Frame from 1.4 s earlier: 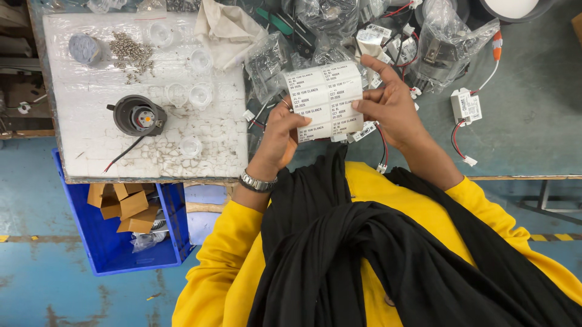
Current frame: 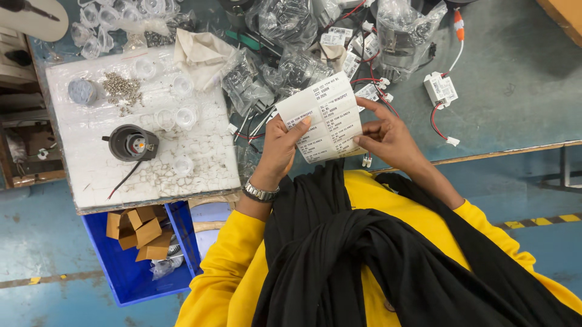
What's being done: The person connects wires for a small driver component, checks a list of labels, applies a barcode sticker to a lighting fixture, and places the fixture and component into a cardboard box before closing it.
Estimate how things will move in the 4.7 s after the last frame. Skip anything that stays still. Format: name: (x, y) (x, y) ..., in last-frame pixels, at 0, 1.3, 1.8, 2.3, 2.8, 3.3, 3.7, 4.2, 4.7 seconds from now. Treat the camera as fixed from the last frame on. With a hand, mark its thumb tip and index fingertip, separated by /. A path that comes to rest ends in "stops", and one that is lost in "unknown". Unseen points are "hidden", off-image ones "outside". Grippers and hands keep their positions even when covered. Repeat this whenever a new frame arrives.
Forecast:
printed white label sheet: (323, 118) (355, 131) (358, 151) (353, 139) (351, 142) (349, 144) (350, 117) (357, 120) (357, 120)
small white sticker: hidden hidden hidden (385, 104) (431, 88) (401, 86) (404, 88) (350, 123) (307, 80)
white LED driver with wires: hidden (292, 123) (292, 123) (292, 123) (292, 123) (292, 123) (292, 123) (291, 136) (282, 147)
left hand: (307, 120)/(311, 107) (338, 137)/(338, 129) (344, 151)/(344, 146) (341, 146)/(341, 130) (344, 143)/(346, 134) (347, 148)/(347, 129) (318, 122)/(306, 116) (308, 116)/(312, 110) (305, 128)/(309, 112)
right hand: (357, 141)/(356, 100) (368, 130)/(365, 121) (374, 140)/(371, 132) (390, 129)/(397, 105) (379, 139)/(433, 99) (367, 142)/(381, 117) (382, 118)/(399, 97) (358, 126)/(359, 119) (316, 88)/(318, 73)

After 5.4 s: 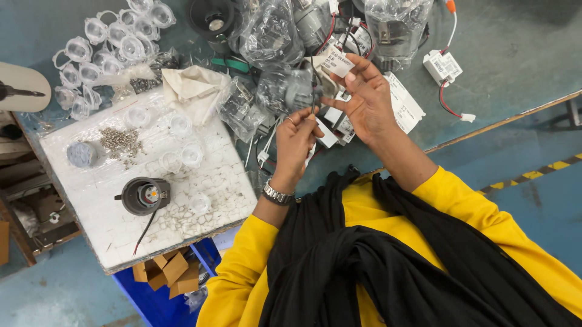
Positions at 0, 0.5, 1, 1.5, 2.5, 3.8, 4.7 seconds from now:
small white sticker: (336, 62) (356, 76) (344, 65) (329, 40) (332, 66) (325, 77) (326, 65)
white LED driver with wires: (309, 154) (303, 162) (296, 154) (281, 116) stops
left hand: (312, 117)/(318, 110) (313, 102)/(319, 94) (303, 64)/(304, 64) (316, 58)/(318, 48) (307, 77)/(316, 67) (320, 80)/(326, 78) (324, 70)/(335, 70)
right hand: (350, 78)/(348, 58) (364, 84)/(363, 71) (355, 69)/(352, 60) (341, 31)/(336, 16) (339, 56)/(344, 30) (330, 68)/(336, 23) (333, 62)/(339, 9)

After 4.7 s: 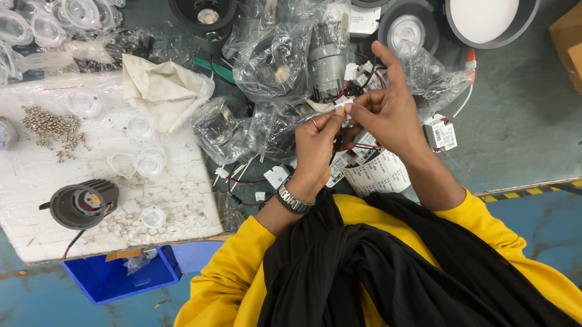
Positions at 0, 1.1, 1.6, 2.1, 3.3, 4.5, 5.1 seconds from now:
small white sticker: (343, 105) (346, 106) (345, 105) (345, 105) (349, 104) (343, 99) (347, 94)
grey light fixture in plastic bag: (327, 55) (327, 55) (327, 55) (327, 55) (327, 55) (327, 55) (336, 31)
left hand: (339, 112)/(351, 111) (342, 117)/(350, 106) (343, 117)/(348, 106) (340, 113)/(346, 108) (343, 101)/(345, 105) (339, 113)/(349, 118) (346, 125)/(350, 104)
right hand: (352, 108)/(378, 46) (359, 103)/(379, 47) (357, 104)/(380, 54) (366, 96)/(391, 50) (357, 102)/(372, 59) (350, 51)/(357, 33) (327, 31)/outside

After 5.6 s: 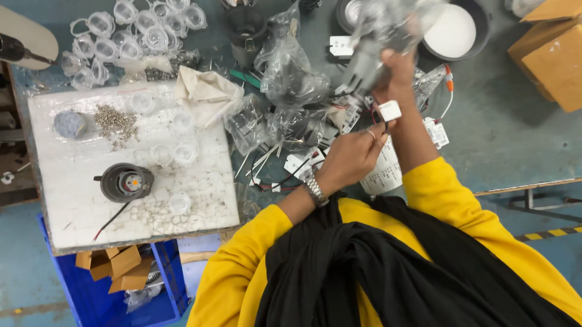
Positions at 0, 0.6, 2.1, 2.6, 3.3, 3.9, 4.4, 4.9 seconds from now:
small white sticker: (389, 111) (441, 122) hidden hidden (385, 124) (417, 137) (447, 148) (468, 73)
grey light fixture in plastic bag: (380, 44) (420, 50) (225, 58) (270, 60) (328, 67) (407, 103) (444, 99) (469, 75)
white LED driver with wires: (298, 166) (298, 166) (298, 166) (298, 166) (298, 166) (298, 166) (298, 166) (308, 133)
small brown cardboard box: hidden hidden outside outside (123, 210) (257, 155) (254, 169) (254, 169)
left hand: (382, 139)/(387, 126) (382, 153)/(383, 144) (28, 184)/outside outside (140, 256)/(112, 250) (236, 187)/(219, 179) (349, 161)/(364, 136) (301, 133)/(301, 111)
right hand: (385, 54)/(397, 17) (466, 45)/(409, 29) (277, 84)/(265, 75) (313, 78)/(299, 91) (360, 110)/(337, 69) (402, 148)/(375, 111) (451, 108)/(403, 85) (543, 73)/(503, 2)

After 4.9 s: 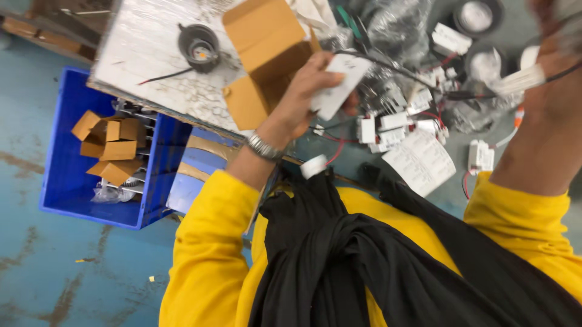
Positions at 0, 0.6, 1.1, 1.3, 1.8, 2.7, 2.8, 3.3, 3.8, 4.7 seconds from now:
grey light fixture in plastic bag: (566, 27) (294, 62) (289, 86) (295, 92) (303, 91) (295, 81) (295, 81) (292, 110) (299, 98) (299, 98)
white LED driver with wires: (339, 84) (250, 86) (260, 83) (270, 88) (272, 81) (293, 58) stops
small brown cardboard box: (277, 77) (277, 77) (277, 77) (277, 77) (277, 77) (277, 77) (289, 73) (283, 67) (287, 73) (292, 81)
left hand: (338, 75)/(345, 60) (246, 85)/(235, 61) (257, 83)/(248, 65) (271, 91)/(259, 71) (280, 87)/(262, 64) (244, 110)/(238, 98) (253, 115)/(255, 106) (249, 100)/(256, 95) (257, 97)/(256, 117) (260, 99)/(264, 109)
right hand: outside (322, 90)/(311, 42) (312, 82)/(298, 70) (313, 84)/(310, 79) (333, 86)/(312, 83) (343, 82)/(342, 70) (311, 101)/(302, 85) (280, 104)/(277, 98) (323, 95)/(312, 89) (319, 129)/(318, 121)

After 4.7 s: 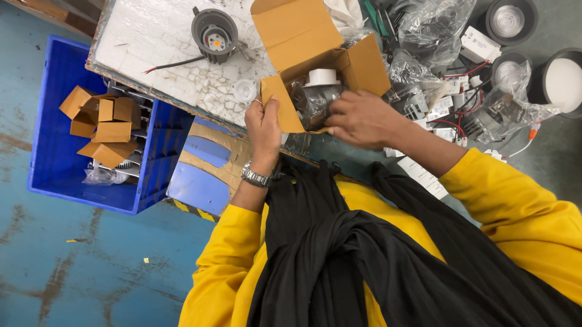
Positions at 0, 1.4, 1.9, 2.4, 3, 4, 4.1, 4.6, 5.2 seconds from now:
small brown cardboard box: (318, 91) (334, 87) (323, 82) (322, 80) (327, 87) (329, 114) (333, 116) (326, 106) (297, 90)
left hand: (274, 98)/(276, 109) (298, 97)/(302, 68) (309, 126)/(311, 113) (313, 122)/(312, 106) (316, 131)/(329, 86) (316, 145)/(330, 134) (313, 152)/(333, 149) (314, 140)/(329, 132) (300, 126)/(287, 87)
right hand: (333, 134)/(332, 124) (376, 104)/(384, 62) (352, 109)/(358, 91) (348, 111)/(348, 88) (353, 120)/(349, 104) (336, 141)/(328, 120) (340, 150)/(333, 139) (334, 134)/(325, 121) (343, 115)/(360, 40)

